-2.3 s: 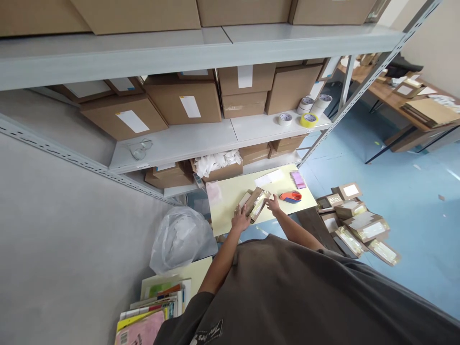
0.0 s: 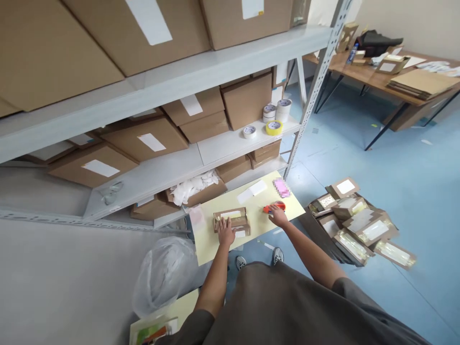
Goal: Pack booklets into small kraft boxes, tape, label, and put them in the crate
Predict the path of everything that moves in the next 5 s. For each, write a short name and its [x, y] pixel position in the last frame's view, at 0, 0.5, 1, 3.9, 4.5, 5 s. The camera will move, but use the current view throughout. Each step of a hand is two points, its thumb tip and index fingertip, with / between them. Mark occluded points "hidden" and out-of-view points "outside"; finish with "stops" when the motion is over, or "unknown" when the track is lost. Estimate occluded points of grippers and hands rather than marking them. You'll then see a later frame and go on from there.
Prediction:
orange and blue tape dispenser: [275, 207] [275, 207] hidden [237, 214] [237, 214] [243, 213]
left hand: [234, 228]/[229, 216] [237, 223]/[228, 215] [240, 225]/[231, 215] [218, 222]/[217, 222] [224, 232]/[226, 211] [224, 230]/[226, 211]

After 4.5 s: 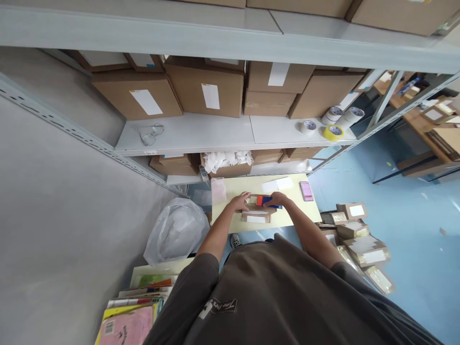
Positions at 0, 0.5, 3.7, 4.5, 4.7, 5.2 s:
small kraft box: [257, 209] [257, 209] [260, 196] [262, 197] stops
orange and blue tape dispenser: [267, 201] [273, 202] [298, 208] stops
left hand: [248, 213]/[252, 194] [248, 212]/[251, 193] [253, 211]/[249, 202] [256, 201]/[255, 203] [260, 212]/[257, 208] [255, 214]/[256, 211]
right hand: [263, 207]/[270, 203] [272, 208]/[278, 203] [274, 212]/[274, 199] [273, 198]/[271, 193] [272, 196]/[268, 194] [274, 203]/[270, 191]

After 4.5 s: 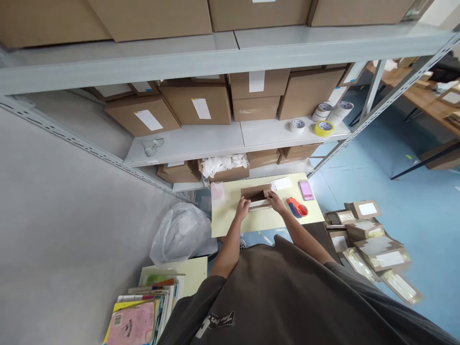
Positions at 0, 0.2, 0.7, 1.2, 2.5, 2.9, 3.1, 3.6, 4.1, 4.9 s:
pale pink wrapped booklet: [218, 193] [218, 193] [218, 193] [218, 193] [216, 193] [210, 195] [211, 197] [238, 195] [258, 199] [257, 199]
left hand: [251, 202]/[250, 205] [255, 213]/[253, 209] [252, 216]/[252, 212] [249, 214]/[250, 212] [217, 202]/[214, 197] unknown
right hand: [268, 198]/[266, 194] [266, 197]/[264, 195] [270, 204]/[265, 192] [266, 200]/[264, 185] [227, 197]/[229, 191] [215, 202]/[217, 194] [216, 198]/[220, 190] [246, 196]/[244, 190] [265, 191]/[260, 183] [279, 198]/[277, 196]

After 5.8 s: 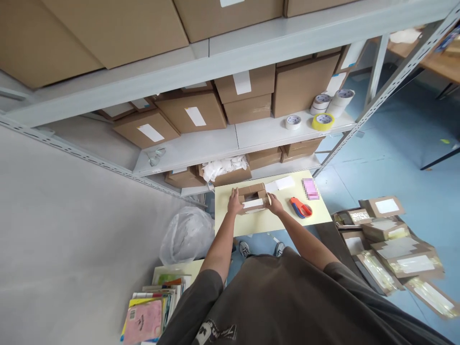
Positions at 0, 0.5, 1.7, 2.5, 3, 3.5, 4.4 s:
orange and blue tape dispenser: [300, 208] [300, 208] [261, 195] [251, 204] [250, 204] [253, 200] [267, 199]
left hand: [244, 205]/[237, 188] [241, 201]/[237, 198] [245, 199]/[241, 196] [242, 199]/[244, 199] [240, 195]/[242, 197] [236, 196]/[239, 197] unknown
right hand: [265, 205]/[266, 194] [267, 204]/[269, 197] [261, 202]/[263, 195] [250, 210]/[255, 206] [249, 207]/[255, 206] [251, 202]/[260, 202] [264, 201]/[273, 200]

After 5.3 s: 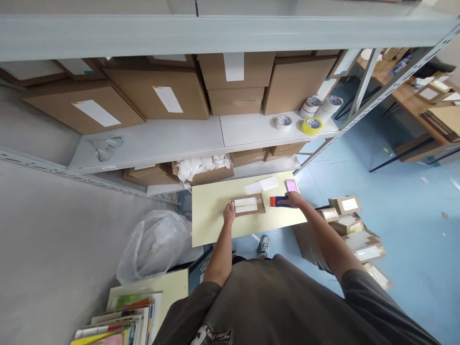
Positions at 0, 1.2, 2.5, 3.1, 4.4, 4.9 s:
small kraft box: [248, 205] [244, 208] [250, 210] [228, 211] [226, 211] [231, 197]
orange and blue tape dispenser: [280, 201] [278, 205] [285, 210] [231, 205] [273, 207] [274, 207]
left hand: [232, 202]/[235, 205] [236, 201]/[237, 203] [236, 206]/[236, 207] [217, 201]/[219, 201] [214, 205]/[217, 207] [220, 202]/[221, 198]
right hand: [277, 203]/[286, 202] [274, 207]/[283, 206] [282, 211]/[291, 210] [227, 210]/[237, 203] [265, 210]/[266, 207] [242, 207]/[241, 196]

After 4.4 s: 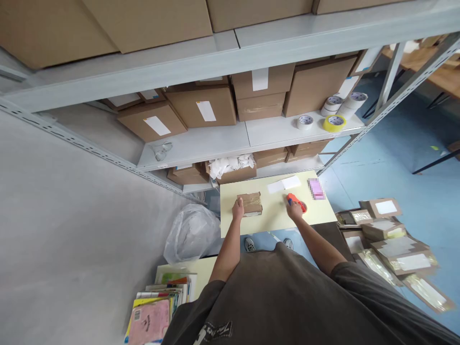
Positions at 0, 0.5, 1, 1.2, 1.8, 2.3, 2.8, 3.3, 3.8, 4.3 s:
small kraft box: [250, 204] [255, 191] stops
white adhesive label: [291, 182] [291, 182] [291, 182] [291, 182] [290, 181] [285, 177] [304, 175] [303, 173] [285, 176] [299, 174]
label backing paper: hidden hidden hidden hidden hidden hidden hidden hidden [322, 179] [309, 177]
left hand: [240, 198]/[242, 201] [246, 195]/[246, 192] [251, 203]/[246, 197] [267, 190]/[268, 186] [277, 184]/[277, 183] [283, 175]/[284, 176] [296, 176]/[293, 175] [303, 176]/[302, 176] [294, 168]/[290, 170] [300, 179]/[300, 173]
right hand: [288, 205]/[288, 202] [266, 200]/[264, 190] [273, 208]/[274, 196] [284, 194]/[285, 184] [290, 192]/[284, 183] [290, 179]/[285, 174] [311, 173]/[311, 177] [305, 175]/[301, 172] [312, 168]/[313, 173] [306, 173]/[300, 168]

